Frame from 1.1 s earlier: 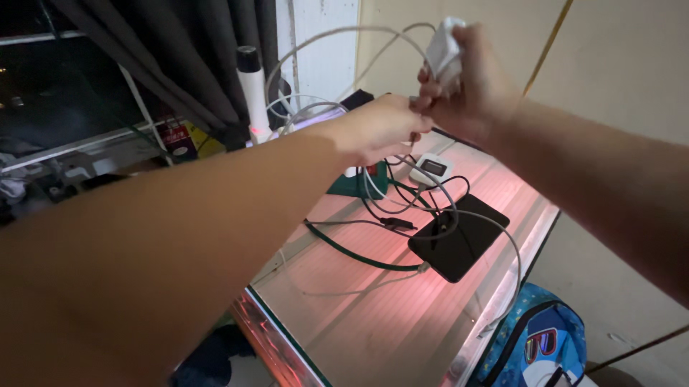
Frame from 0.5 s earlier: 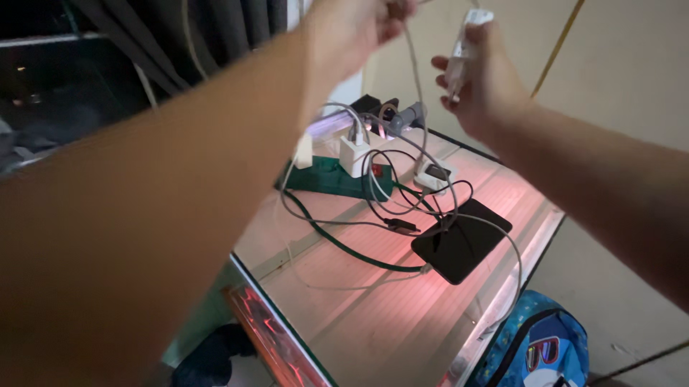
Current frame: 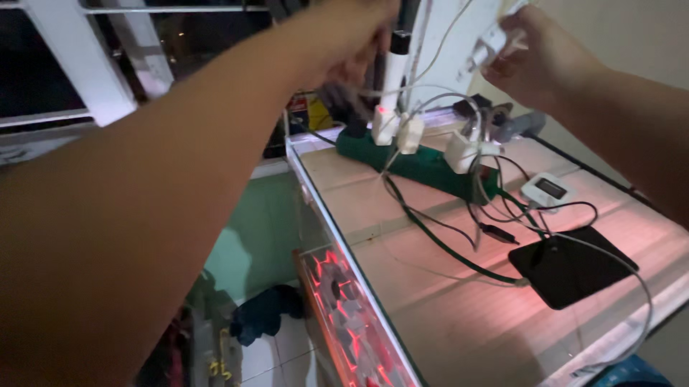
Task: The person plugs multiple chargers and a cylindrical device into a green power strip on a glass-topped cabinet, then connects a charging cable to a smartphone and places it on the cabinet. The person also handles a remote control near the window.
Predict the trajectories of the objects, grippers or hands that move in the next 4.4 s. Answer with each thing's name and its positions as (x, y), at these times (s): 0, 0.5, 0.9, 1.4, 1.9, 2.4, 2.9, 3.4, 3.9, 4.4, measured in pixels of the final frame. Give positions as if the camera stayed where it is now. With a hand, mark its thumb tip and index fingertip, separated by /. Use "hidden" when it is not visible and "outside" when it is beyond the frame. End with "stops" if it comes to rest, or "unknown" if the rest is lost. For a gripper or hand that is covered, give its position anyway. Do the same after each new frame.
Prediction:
white charger block: (490, 45) (452, 79) (437, 122) (429, 129) (433, 134) (433, 139) stops
white charging cable: (444, 45) (373, 14) (382, 44) (373, 53) (374, 55) (373, 54) (432, 77) (389, 48) (377, 118) (288, 97)
left hand: (384, 58)/(380, 84) (424, 103)/(433, 91) (412, 124)/(423, 119) (410, 122)/(420, 115) (416, 118)/(424, 114) (419, 93)/(424, 115) (420, 46)/(432, 70) (334, 43)/(346, 49) (379, 111)/(390, 123) (130, 164)/(147, 164)
right hand: (507, 17)/(497, 27) (454, 101)/(452, 60) (461, 138)/(440, 98) (451, 142)/(438, 105) (447, 145)/(436, 114) (445, 146)/(441, 124) (459, 27)/(455, 38) (425, 188)/(431, 213) (369, 140)/(354, 139) (225, 139)/(225, 137)

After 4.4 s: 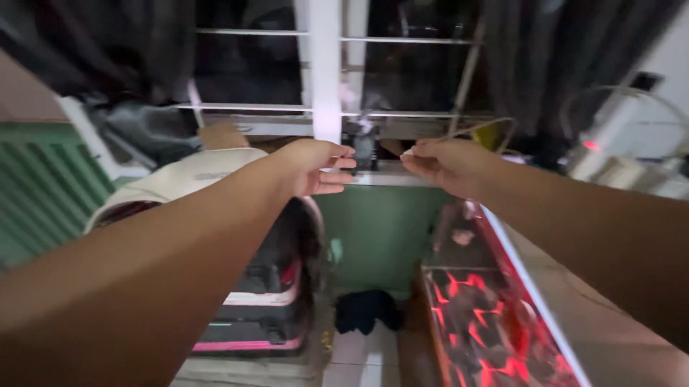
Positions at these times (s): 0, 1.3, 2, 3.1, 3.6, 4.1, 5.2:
white charging cable: (490, 123) (480, 124) (497, 118) (480, 110) (473, 107) (474, 110) (513, 226)
cream massage belt with grey control panel: (188, 175) (305, 196) (326, 174) (334, 177) (329, 174) (331, 175) hidden
left hand: (345, 152)/(351, 155) (356, 199)/(358, 201) (391, 167)/(388, 168) (388, 157)/(394, 160) (383, 148)/(390, 153) (385, 150)/(390, 159) (494, 198)/(501, 187)
right hand: (418, 148)/(415, 147) (407, 174)/(406, 174) (428, 160)/(432, 155) (410, 158)/(418, 153) (408, 150)/(416, 145) (406, 156)/(414, 153) (561, 202)/(571, 189)

